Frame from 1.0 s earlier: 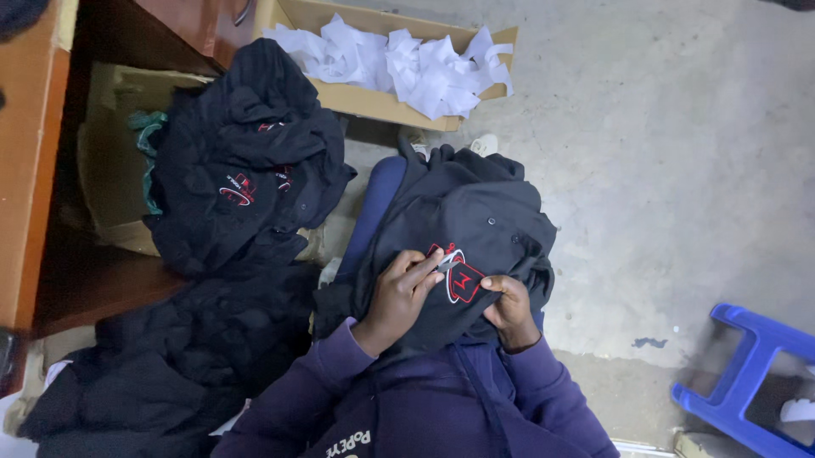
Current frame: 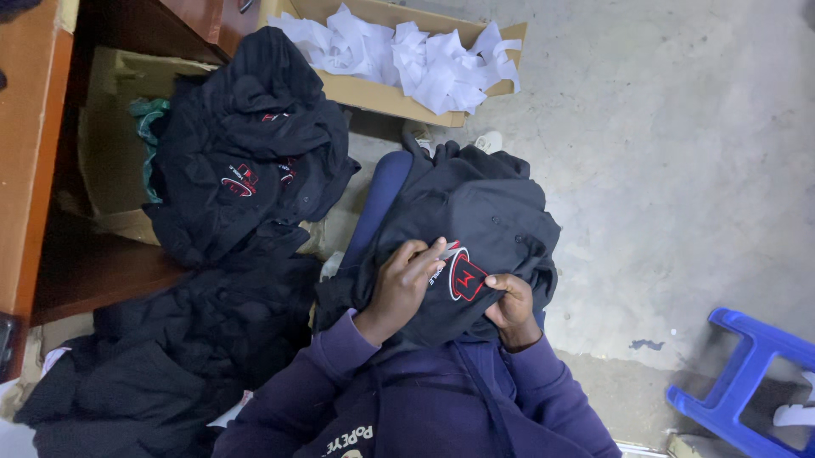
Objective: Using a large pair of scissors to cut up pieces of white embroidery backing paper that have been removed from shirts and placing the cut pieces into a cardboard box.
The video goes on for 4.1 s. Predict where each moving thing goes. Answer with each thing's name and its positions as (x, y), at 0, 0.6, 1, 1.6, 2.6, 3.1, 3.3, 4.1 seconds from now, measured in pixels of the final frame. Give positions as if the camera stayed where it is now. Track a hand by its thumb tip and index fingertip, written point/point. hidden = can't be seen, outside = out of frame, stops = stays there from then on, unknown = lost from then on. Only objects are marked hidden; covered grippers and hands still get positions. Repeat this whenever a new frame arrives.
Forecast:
small metal thread snips: (447, 252) (448, 244) (446, 269) (449, 272) (448, 271) (450, 275) (447, 268) (437, 260)
left hand: (445, 270)/(448, 249) (444, 263)/(448, 240) (443, 292)/(449, 271) (445, 294)/(450, 277) (443, 288)/(447, 274) (442, 289)/(449, 279) (442, 284)/(447, 271) (431, 274)/(440, 258)
right hand: (491, 293)/(475, 258) (477, 275)/(466, 258) (483, 258)/(486, 239) (485, 255)/(492, 238) (485, 258)/(489, 240) (484, 259)/(487, 243) (484, 260)/(484, 245) (494, 273)/(474, 262)

